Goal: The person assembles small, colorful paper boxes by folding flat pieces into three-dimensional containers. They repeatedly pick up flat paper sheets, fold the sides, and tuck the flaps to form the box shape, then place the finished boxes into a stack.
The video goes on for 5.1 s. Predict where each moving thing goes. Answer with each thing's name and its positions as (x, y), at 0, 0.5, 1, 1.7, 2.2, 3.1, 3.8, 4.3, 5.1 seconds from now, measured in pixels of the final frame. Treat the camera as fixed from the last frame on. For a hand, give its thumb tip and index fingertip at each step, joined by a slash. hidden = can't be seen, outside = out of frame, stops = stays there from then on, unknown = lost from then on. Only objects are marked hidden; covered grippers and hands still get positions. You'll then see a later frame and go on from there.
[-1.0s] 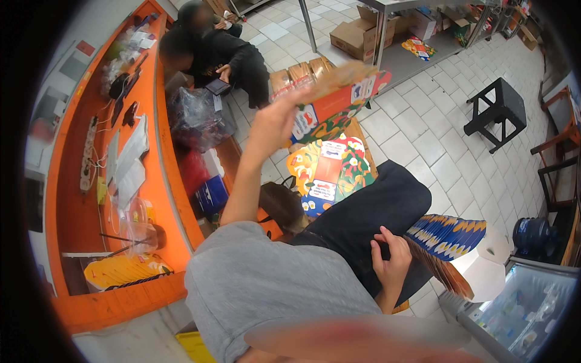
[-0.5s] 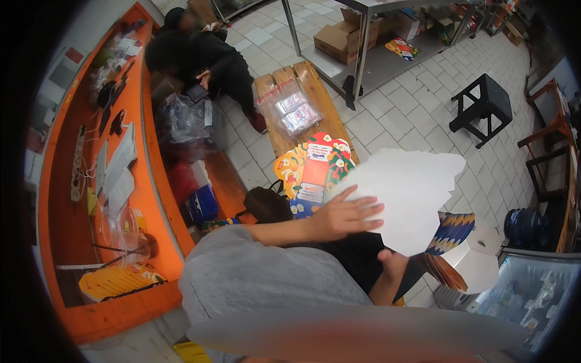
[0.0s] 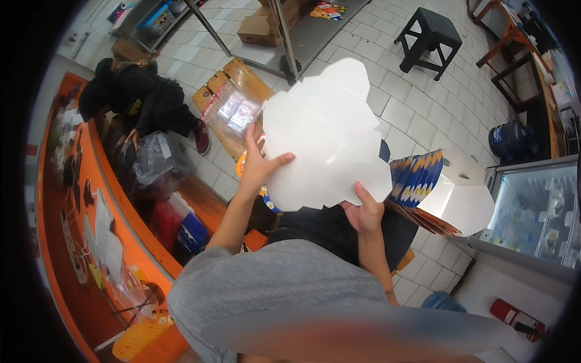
colorful paper box blank: (323, 141) (299, 144) (303, 138) (314, 160) (304, 158) (308, 181) (306, 183) (322, 171) (325, 149)
left hand: (289, 151)/(260, 123) (257, 140)/(233, 115) (279, 153)/(275, 142) (239, 151)/(265, 136) (264, 154)/(264, 135) (277, 169)/(279, 151) (282, 172)/(282, 150) (304, 182)/(307, 166) (320, 183)/(325, 177)
right hand: (355, 184)/(354, 164) (381, 181)/(371, 159) (352, 179)/(346, 163) (356, 184)/(354, 173) (357, 180)/(359, 168) (353, 184)/(353, 181) (358, 188)/(358, 179) (355, 188)/(363, 180) (336, 187)/(340, 186)

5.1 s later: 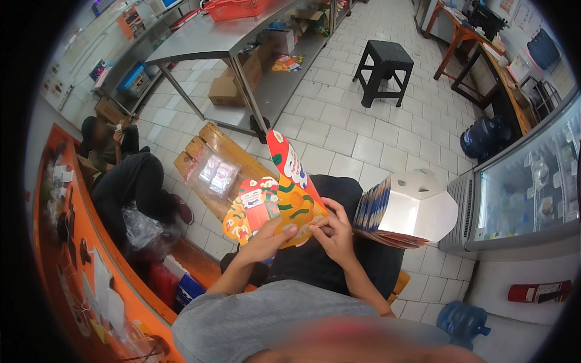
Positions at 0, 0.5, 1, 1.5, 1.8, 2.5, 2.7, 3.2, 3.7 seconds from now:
colorful paper box blank: (295, 198) (300, 203) (287, 213) (281, 202) (280, 226) (294, 250) (298, 250) (295, 252) (299, 202)
left hand: (295, 228)/(299, 222) (292, 231)/(303, 219) (284, 221)/(285, 203) (277, 207)/(266, 182) (284, 229)/(289, 210) (291, 246)/(296, 223) (291, 244)/(298, 221) (285, 248)/(304, 231) (291, 228)/(289, 198)
right hand: (311, 229)/(315, 227) (320, 233)/(326, 208) (305, 247)/(312, 215) (310, 220)/(307, 206) (294, 226)/(284, 205) (321, 235)/(310, 227) (323, 237)/(309, 229) (316, 247)/(313, 230) (309, 258)/(303, 256)

